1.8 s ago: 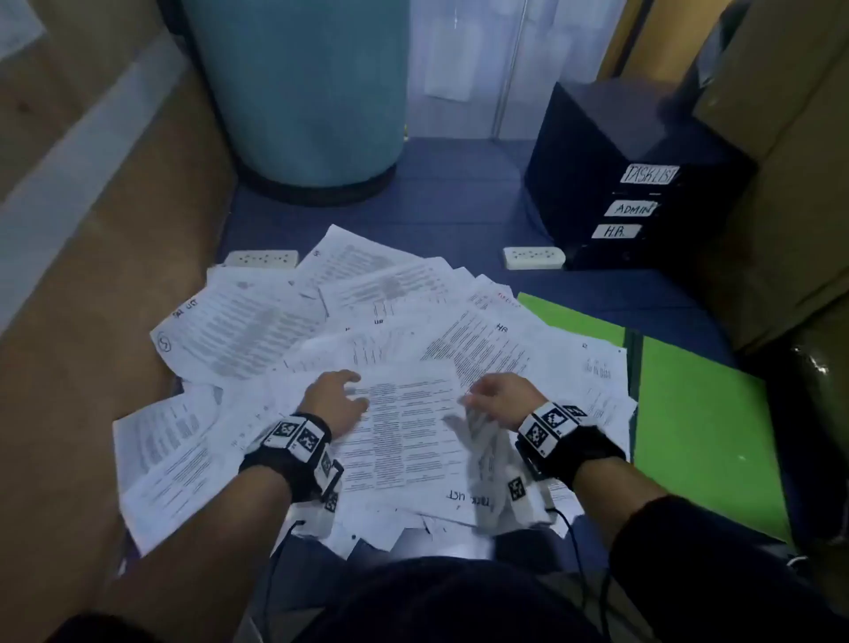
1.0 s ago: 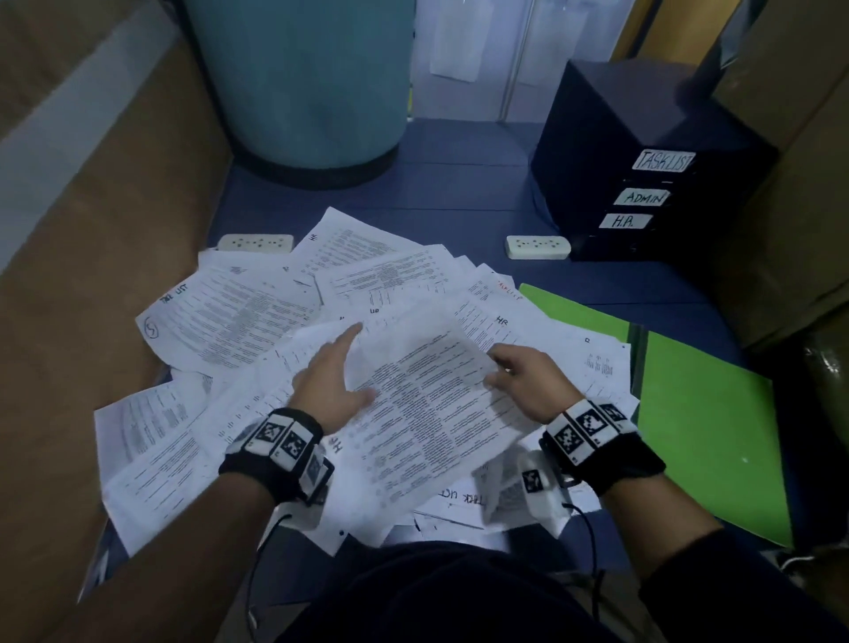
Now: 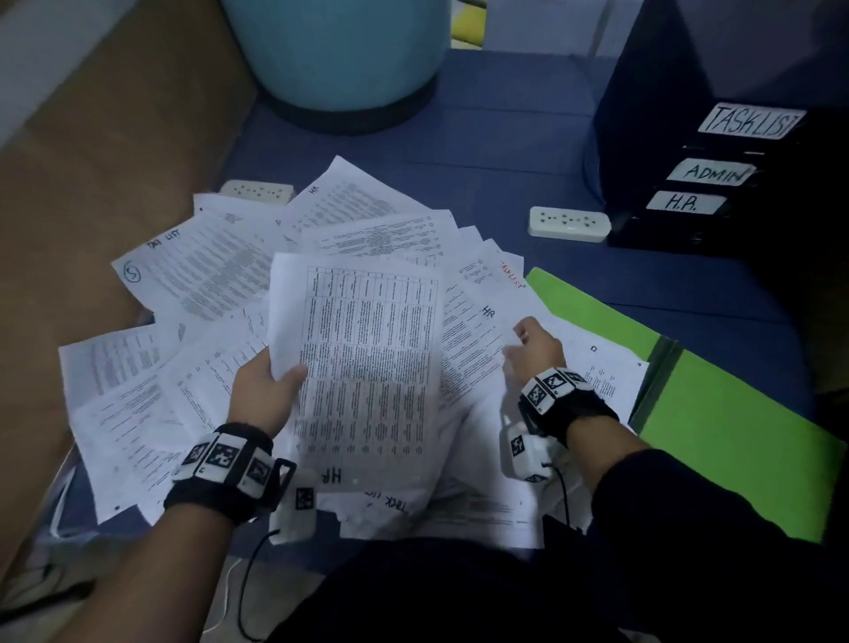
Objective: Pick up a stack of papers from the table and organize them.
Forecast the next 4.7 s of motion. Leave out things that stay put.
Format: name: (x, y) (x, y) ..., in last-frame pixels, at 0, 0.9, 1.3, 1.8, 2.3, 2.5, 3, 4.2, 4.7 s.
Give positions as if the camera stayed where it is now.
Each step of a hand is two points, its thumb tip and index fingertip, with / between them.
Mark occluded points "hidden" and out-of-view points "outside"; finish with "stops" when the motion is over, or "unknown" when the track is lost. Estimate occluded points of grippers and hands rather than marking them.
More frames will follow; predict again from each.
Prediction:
stack of printed papers marked HR: (361, 367) (320, 347) (281, 342) (326, 346) (347, 348) (311, 339) (307, 343) (398, 298) (401, 346)
left hand: (302, 364)/(298, 358) (236, 341)/(238, 333) (191, 347)/(200, 325) (234, 340)/(248, 315) (258, 349)/(264, 325) (226, 349)/(232, 330) (219, 355)/(224, 332) (303, 321)/(304, 310) (316, 364)/(312, 332)
right hand: (514, 349)/(515, 340) (446, 345)/(454, 355) (427, 428)/(466, 414) (492, 382)/(481, 388) (415, 356)/(406, 358) (415, 415)/(452, 415) (408, 443)/(454, 424) (465, 331)/(465, 308) (454, 383)/(463, 353)

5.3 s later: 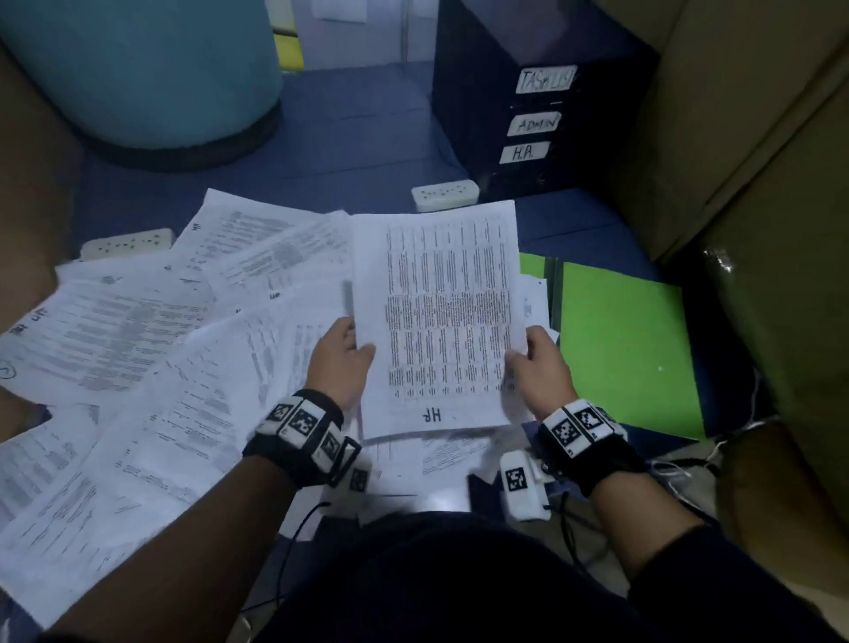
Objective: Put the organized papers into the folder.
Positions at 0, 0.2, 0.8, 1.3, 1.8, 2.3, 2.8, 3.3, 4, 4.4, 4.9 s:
stack of printed papers marked HR: (440, 318) (526, 320) (616, 364) (624, 359) stops
stack of printed papers marked Admin in red: (308, 365) (308, 365) (308, 365) (308, 365) (340, 398) (355, 343) (269, 357) (287, 371) (277, 362) (276, 359) (294, 363)
left hand: (369, 345)/(368, 325) (467, 342)/(455, 291) (546, 345)/(545, 325) (326, 368)/(322, 350) (292, 416)/(284, 389) (280, 373)/(259, 345) (207, 358)/(193, 335) (223, 361)/(201, 340) (212, 358)/(208, 342) (214, 354)/(206, 334) (232, 352)/(233, 327)
right hand: (512, 348)/(518, 351) (594, 352)/(591, 344) (671, 372)/(690, 361) (462, 365)/(464, 364) (407, 397)/(421, 383) (432, 341)/(428, 350) (394, 401)/(427, 386) (426, 352)/(423, 355) (383, 377)/(418, 368) (408, 396)/(412, 383) (399, 315)/(387, 308)

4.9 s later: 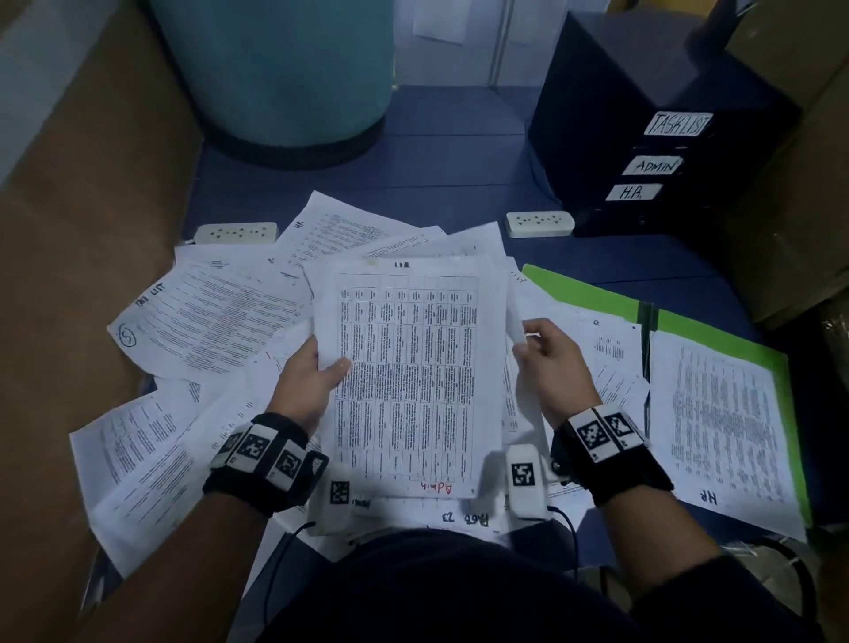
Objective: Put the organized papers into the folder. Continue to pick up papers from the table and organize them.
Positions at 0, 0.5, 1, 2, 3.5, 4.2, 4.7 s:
stack of printed papers marked Admin in red: (409, 379) (407, 382) (373, 358) (421, 365) (562, 340) (733, 420) (727, 414)
left hand: (345, 358)/(347, 332) (340, 366)/(344, 348) (310, 347)/(308, 322) (351, 349)/(351, 332) (486, 342)/(487, 357) (664, 405)/(642, 392) (471, 361)/(462, 342)
right hand: (515, 346)/(506, 338) (471, 360)/(474, 343) (479, 426)/(500, 405) (537, 326)/(513, 342) (630, 367)/(635, 350) (776, 435)/(807, 430) (578, 391)/(579, 389)

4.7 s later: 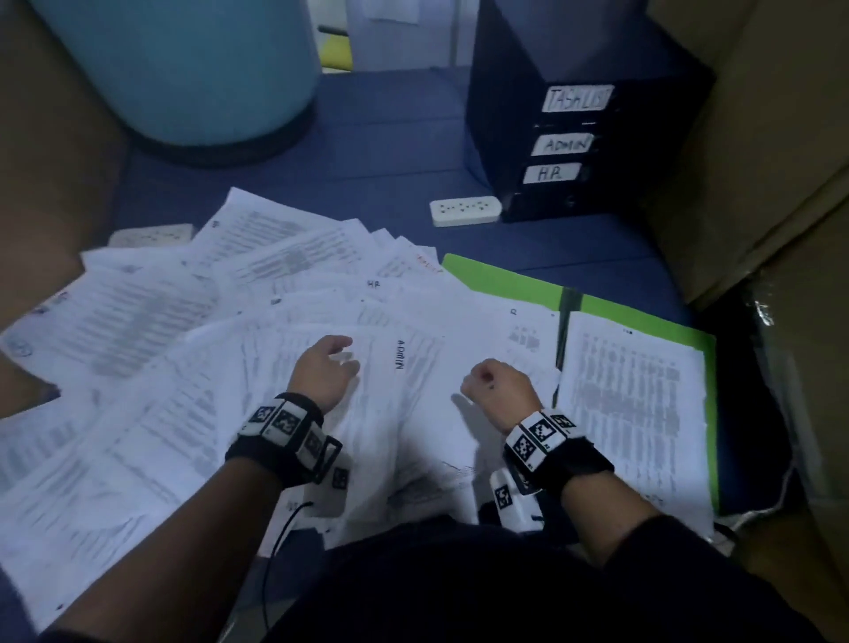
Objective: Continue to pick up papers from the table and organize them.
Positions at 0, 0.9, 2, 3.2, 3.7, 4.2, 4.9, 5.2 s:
stack of printed papers marked Task List and HR: hidden (314, 391) (264, 393) (273, 334) (279, 342) (249, 386) (266, 375) (262, 374)
left hand: (353, 359)/(349, 340) (257, 381)/(235, 346) (205, 366)/(206, 357) (237, 305)/(250, 295) (219, 304)/(216, 282) (176, 352)/(179, 345) (199, 344)/(203, 331) (192, 343)/(198, 326)
right hand: (466, 384)/(472, 382) (388, 359)/(383, 366) (377, 394)/(429, 345) (373, 279)/(358, 273) (341, 293)/(325, 287) (368, 371)/(398, 355) (420, 369)/(431, 362) (410, 381)/(432, 369)

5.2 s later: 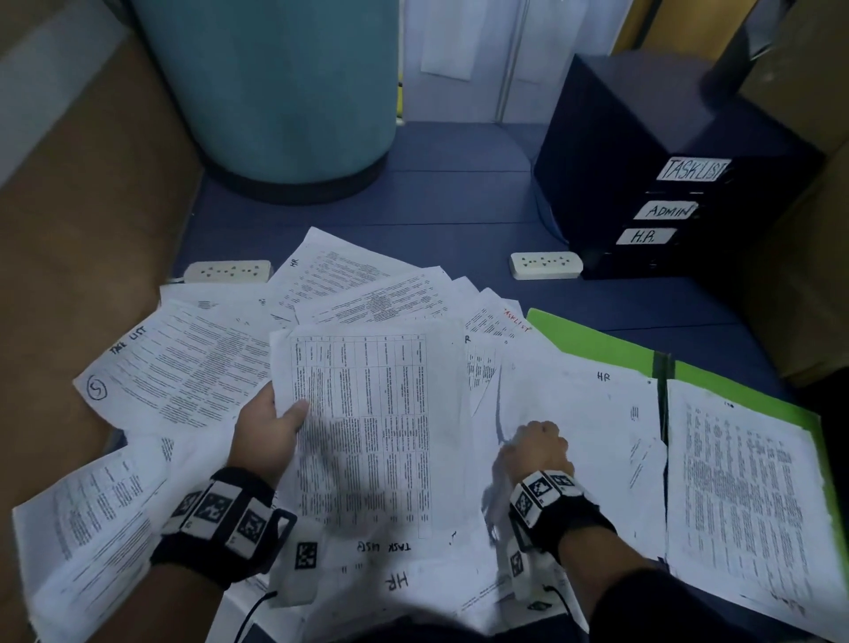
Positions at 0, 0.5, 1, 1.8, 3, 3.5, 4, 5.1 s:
stack of printed papers marked Task List and HR: (371, 437) (395, 444) (424, 443) (415, 447) (433, 431) (460, 468) (634, 441) (726, 421)
left hand: (301, 399)/(307, 379) (324, 380)/(337, 355) (353, 377)/(351, 356) (344, 415)/(328, 377) (394, 398)/(383, 381) (362, 427)/(362, 396) (481, 412)/(489, 349) (506, 357)/(504, 317)
right hand: (511, 448)/(530, 434) (513, 408)/(496, 396) (492, 458)/(477, 440) (527, 463)/(598, 455) (482, 456)/(487, 431) (578, 471)/(578, 457) (677, 375)/(661, 373) (668, 366)/(678, 340)

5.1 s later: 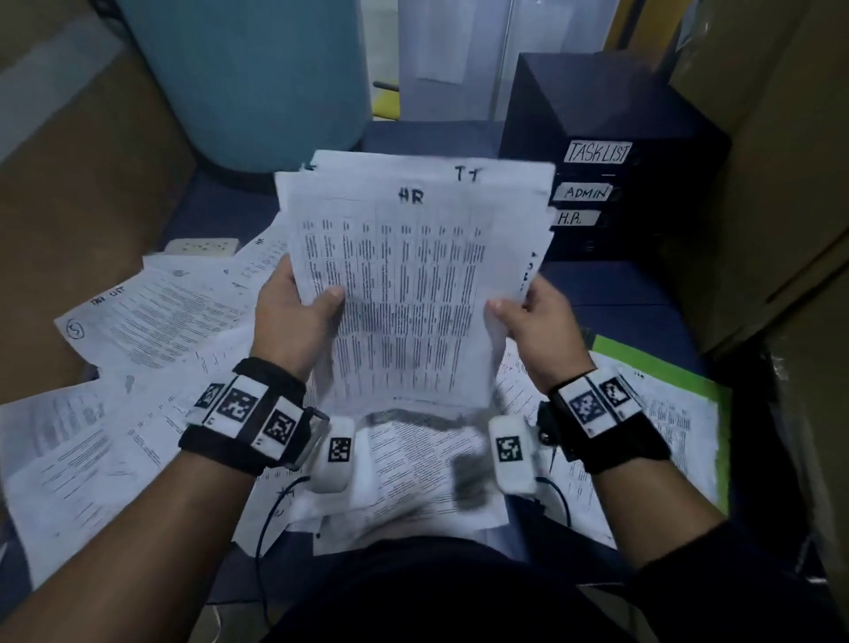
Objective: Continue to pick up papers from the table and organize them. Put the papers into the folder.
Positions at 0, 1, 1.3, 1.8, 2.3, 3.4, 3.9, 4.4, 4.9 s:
stack of printed papers marked Task List and HR: (405, 298) (372, 346) (387, 343) (618, 416) (639, 455) (594, 447) stops
stack of printed papers marked HR: hidden (306, 422) (306, 422) (306, 422) (306, 422) (266, 403) (211, 375) (204, 394) (219, 325)
left hand: (338, 285)/(333, 252) (287, 367)/(299, 344) (315, 350)/(322, 345) (549, 395)/(546, 385) (578, 432)/(564, 402) (224, 427)/(223, 404) (174, 379)/(179, 360) (168, 390)/(177, 370) (189, 329)/(191, 307)
right hand: (488, 303)/(489, 279) (426, 389)/(432, 361) (461, 383)/(459, 369) (693, 453)/(697, 441) (683, 470)/(712, 465) (364, 404)/(361, 411) (331, 367)/(338, 379) (347, 368)/(345, 374) (317, 304)/(307, 284)

